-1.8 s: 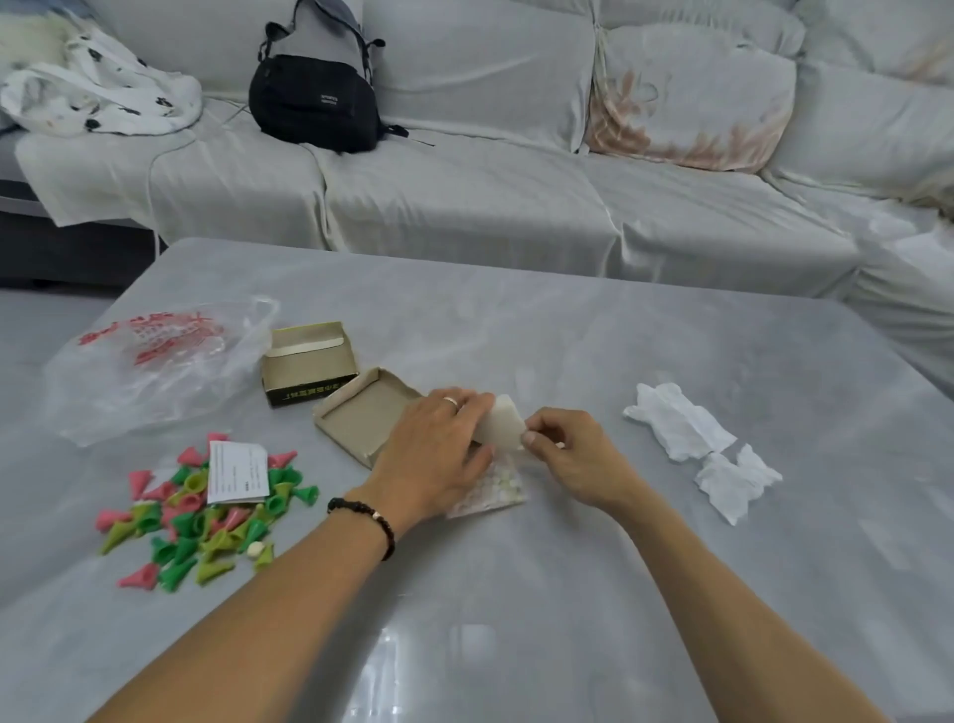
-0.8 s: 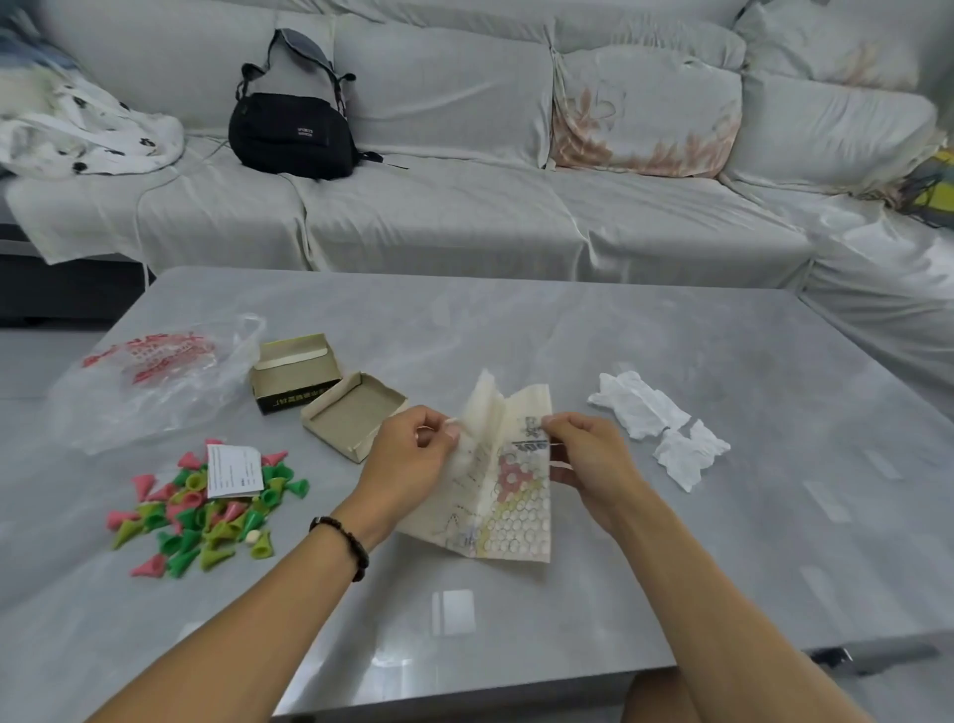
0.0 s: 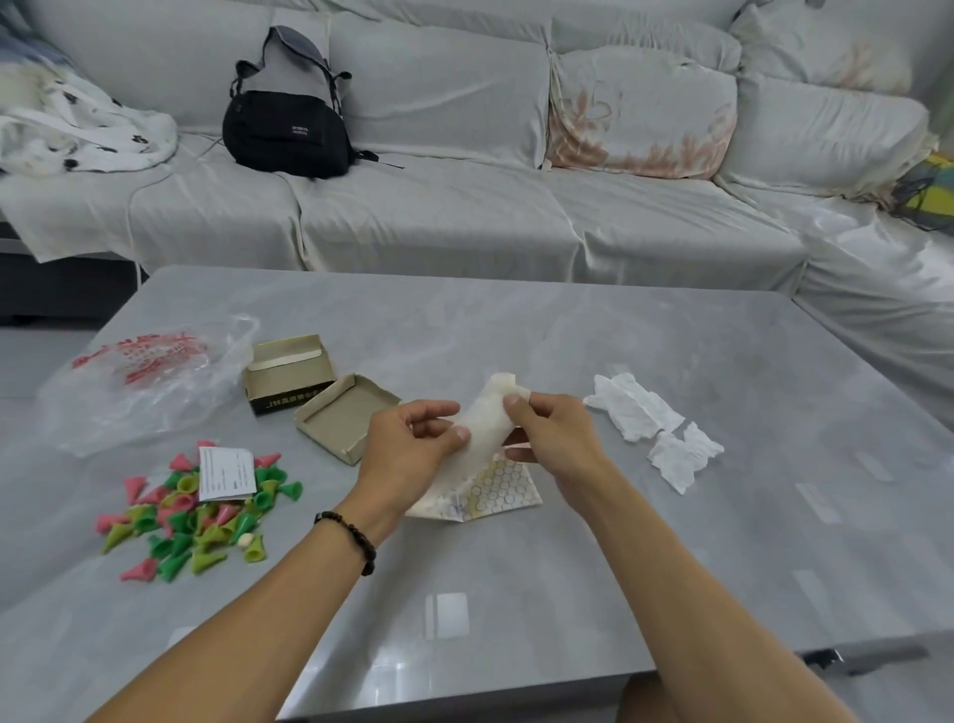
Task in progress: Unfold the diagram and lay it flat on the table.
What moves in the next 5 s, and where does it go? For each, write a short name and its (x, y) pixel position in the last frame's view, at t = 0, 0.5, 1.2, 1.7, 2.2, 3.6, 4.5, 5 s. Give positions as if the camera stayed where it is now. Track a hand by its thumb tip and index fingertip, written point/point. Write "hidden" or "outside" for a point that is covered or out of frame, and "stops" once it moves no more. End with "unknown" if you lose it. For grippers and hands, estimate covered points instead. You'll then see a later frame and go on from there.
Chinese checkers diagram sheet: (477, 455) (490, 436) (496, 463) (499, 449) (524, 409) (506, 518) (538, 476) (533, 470)
left hand: (469, 426)/(462, 407) (401, 419)/(403, 421) (493, 414)/(460, 452) (410, 436)/(399, 455) (453, 500)/(477, 486) (508, 402)/(504, 377) (554, 422)/(539, 379) (544, 425)/(533, 369)
right hand: (510, 397)/(493, 416) (565, 411)/(547, 407) (561, 395)/(542, 414) (641, 425)/(614, 429) (645, 376)/(613, 366) (566, 426)/(572, 459) (620, 372)/(631, 373) (571, 375)/(583, 351)

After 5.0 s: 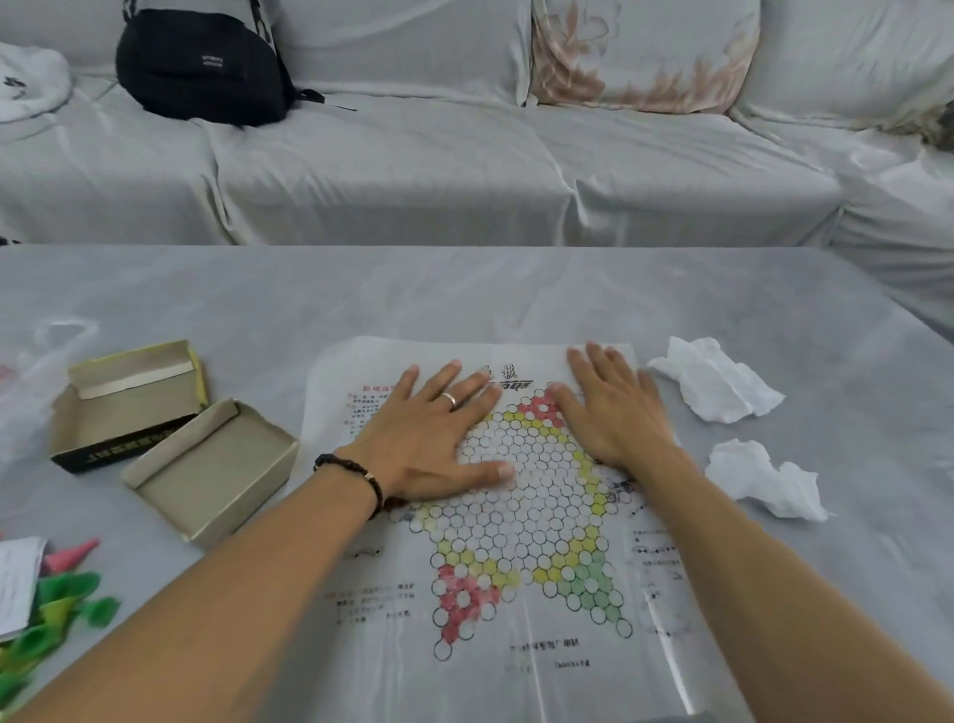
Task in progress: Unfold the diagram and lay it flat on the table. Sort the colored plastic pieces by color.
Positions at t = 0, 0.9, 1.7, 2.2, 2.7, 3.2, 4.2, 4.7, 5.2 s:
Chinese checkers diagram sheet: (507, 507) (499, 495) (494, 489) (498, 501) (505, 498) stops
small white paper leaflet: (16, 586) (16, 586) (16, 586) (16, 586) (16, 586) outside outside stops
left hand: (512, 468)/(500, 377) (439, 482)/(422, 410) (470, 656)/(442, 530) (358, 701)/(356, 569) outside/(103, 700) outside outside outside outside
right hand: (555, 381)/(572, 344) (448, 429)/(457, 381) (520, 568)/(546, 493) (444, 617)/(478, 525) (231, 648)/(259, 572) outside outside outside outside

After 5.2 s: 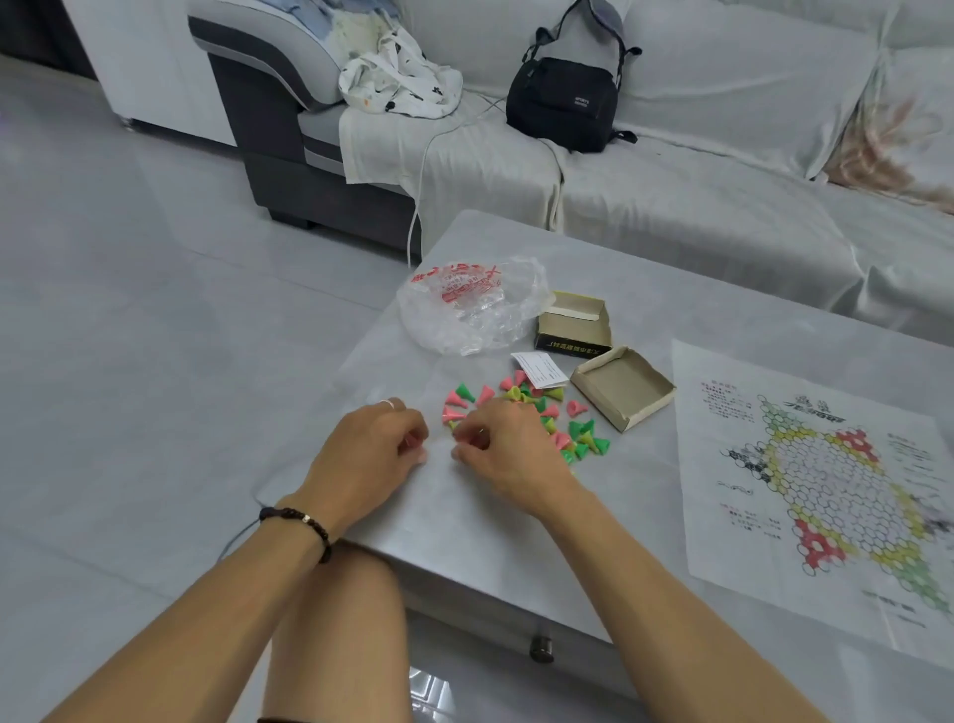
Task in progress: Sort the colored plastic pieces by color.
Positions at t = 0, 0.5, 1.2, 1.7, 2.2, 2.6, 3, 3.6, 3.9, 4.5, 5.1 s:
pink plastic cone: (451, 444) (406, 439) stops
pink plastic cone: hidden hidden (460, 391) (394, 408) hidden hidden hidden (393, 410) stops
pink plastic cone: hidden hidden hidden hidden (484, 390) (470, 381) (455, 373) (433, 359) (407, 396) (428, 413) hidden
pink plastic cone: hidden hidden (498, 465) (498, 464) (497, 463) (497, 430) (459, 416) (470, 383) (431, 395) (443, 412) hidden
left hand: (423, 448)/(421, 440) (391, 435)/(406, 407) (435, 389)/(457, 397) (392, 402)/(409, 388) (478, 382)/(500, 377) (465, 382)/(485, 384) (430, 377)/(463, 361) (429, 366)/(434, 364) (392, 372)/(406, 378) (430, 408)/(432, 405) (499, 369)/(510, 352)
right hand: (457, 443)/(453, 435) (423, 426)/(416, 396) (494, 382)/(489, 385) (423, 413)/(422, 398) (490, 451)/(497, 435) (497, 416)/(489, 417) (493, 376)/(477, 371) (470, 373)/(463, 368) (430, 386)/(423, 380) (445, 404)/(436, 401) (530, 396)/(524, 393)

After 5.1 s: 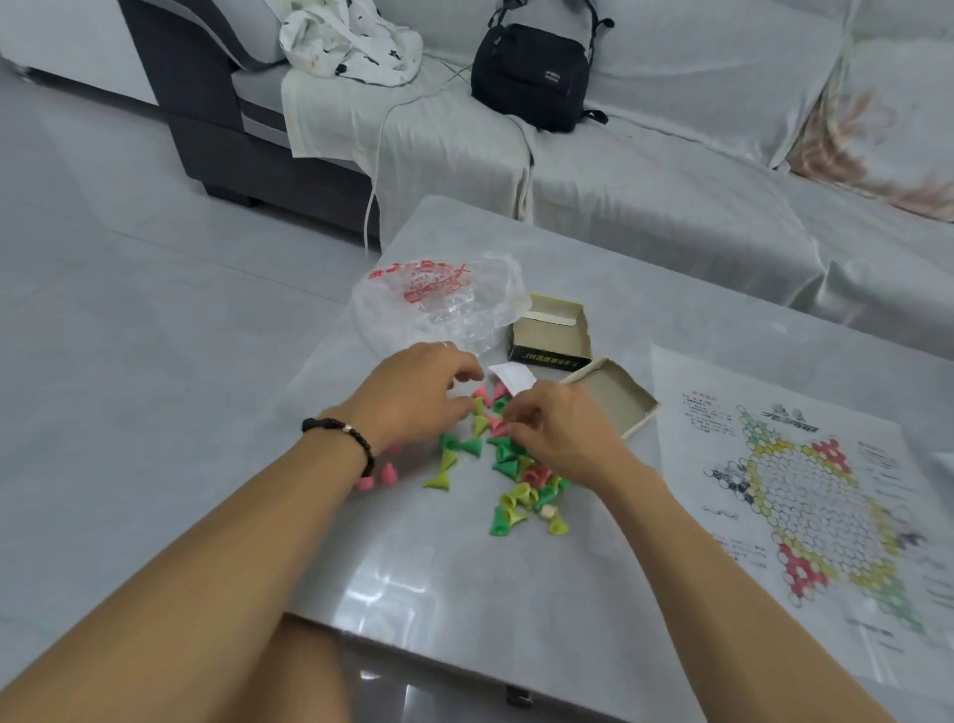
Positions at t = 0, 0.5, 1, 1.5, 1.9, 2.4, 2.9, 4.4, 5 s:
pink plastic cone: (481, 394) (487, 385) (493, 377) (447, 391) (364, 390) (355, 413) stops
pink plastic cone: (498, 425) (501, 423) (504, 420) (507, 418) (402, 395) (383, 412) stops
pink plastic cone: hidden hidden hidden hidden hidden hidden hidden (588, 394) (601, 415)
left hand: (473, 395)/(485, 373) (477, 397)/(488, 404) (472, 384)/(494, 390) (440, 395)/(455, 390) (359, 392)/(374, 381) (327, 392)/(380, 369) (490, 374)/(518, 369) (564, 438)/(575, 422) (571, 433)/(575, 436)
right hand: (508, 422)/(500, 418) (493, 411)/(487, 398) (505, 418)/(488, 419) (515, 421)/(492, 420) (406, 395)/(386, 390) (439, 374)/(430, 359) (566, 420)/(542, 413) (593, 395)/(591, 409) (604, 411)/(593, 419)

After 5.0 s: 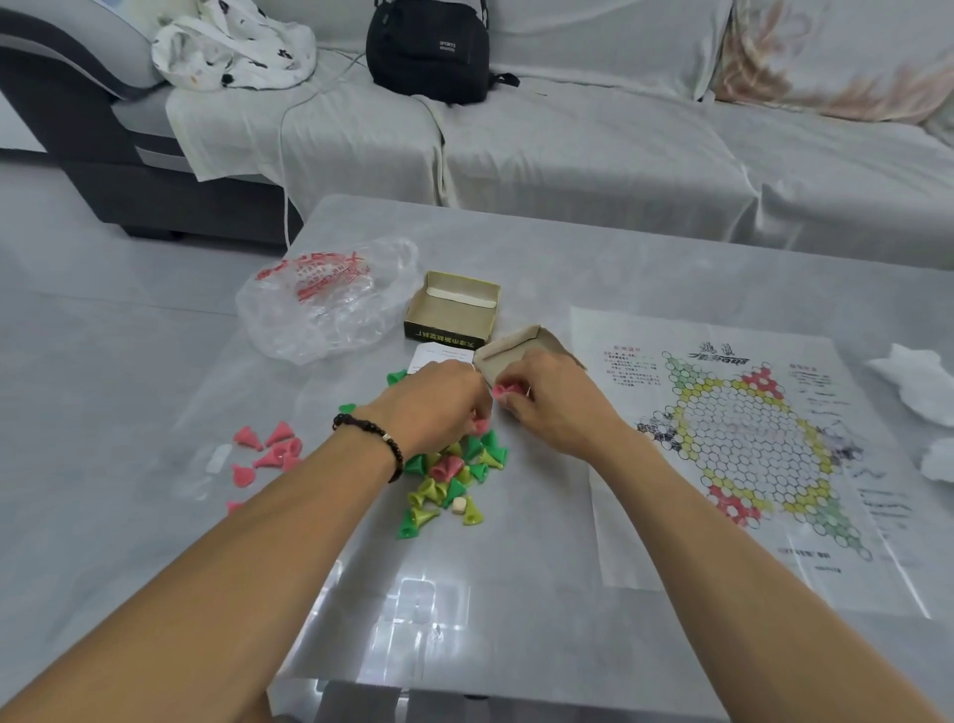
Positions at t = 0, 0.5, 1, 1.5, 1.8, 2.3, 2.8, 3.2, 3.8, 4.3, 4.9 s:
pink plastic cone: (480, 425) (336, 386) (254, 418) (255, 423) hidden hidden hidden hidden hidden hidden hidden
pink plastic cone: (504, 392) (407, 375) (283, 410) (291, 419) hidden hidden hidden hidden hidden hidden hidden
pink plastic cone: hidden (439, 472) (439, 472) (439, 472) (439, 472) (407, 466) (372, 459) (342, 453) (232, 493) hidden hidden
pink plastic cone: hidden (451, 464) (451, 464) (451, 464) (451, 464) (452, 472) (453, 473) (406, 451) (256, 480) hidden hidden
left hand: (479, 416)/(486, 419) (344, 386)/(349, 383) (247, 405)/(265, 404) (219, 423)/(263, 399) (277, 403)/(294, 373) (447, 466)/(454, 462) (446, 462)/(453, 460) (344, 456)/(345, 451) (213, 496)/(231, 489) (291, 489)/(311, 462) (383, 499)/(422, 464)
right hand: (507, 388)/(500, 397) (403, 373)/(400, 376) (284, 413)/(271, 411) (323, 395)/(288, 383) (406, 370)/(383, 365) (451, 468)/(449, 462) (450, 468)/(448, 454) (397, 446)/(409, 435) (262, 477)/(273, 467) (419, 440)/(417, 433) (442, 517)/(424, 488)

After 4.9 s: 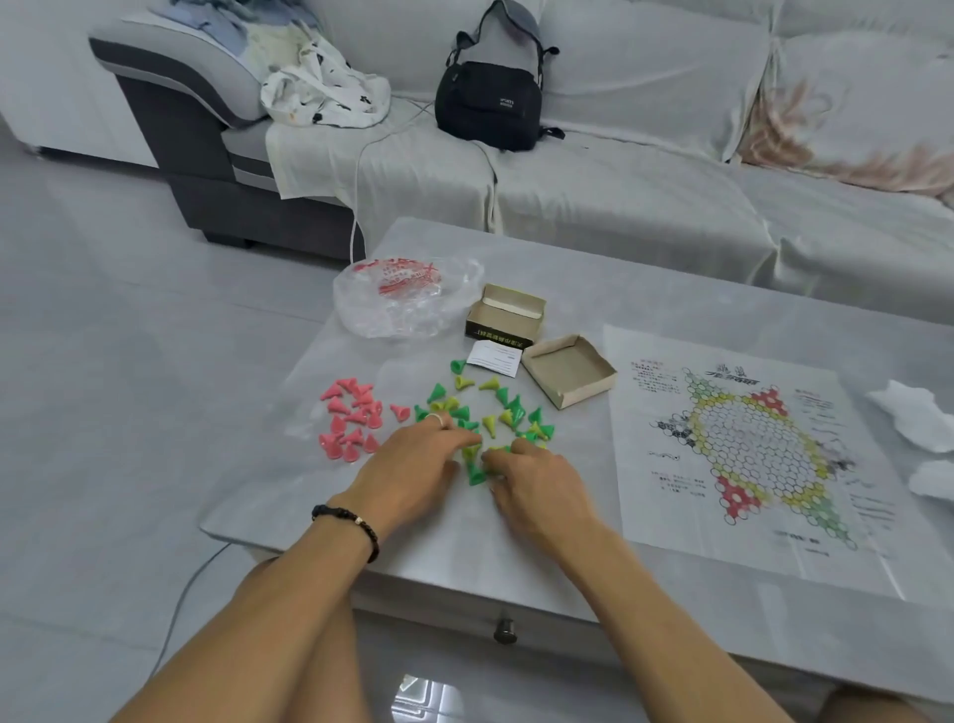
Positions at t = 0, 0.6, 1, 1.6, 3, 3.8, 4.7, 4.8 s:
yellow-green plastic cone: hidden (519, 492) (573, 510) (569, 517) stops
yellow-green plastic cone: hidden hidden hidden hidden hidden (500, 421) (558, 470) (559, 470)
left hand: (451, 450)/(482, 427) (462, 461)/(473, 463) (543, 507)/(540, 484) (502, 432)/(511, 411) (496, 414)/(505, 394) (493, 414)/(504, 406) (556, 469)/(573, 457) (550, 470)/(575, 453)
right hand: (497, 469)/(481, 449) (513, 486)/(503, 480) (561, 511)/(561, 507) (541, 446)/(527, 417) (559, 428)/(550, 412) (549, 394)/(544, 380) (599, 473)/(580, 457) (603, 474)/(580, 457)

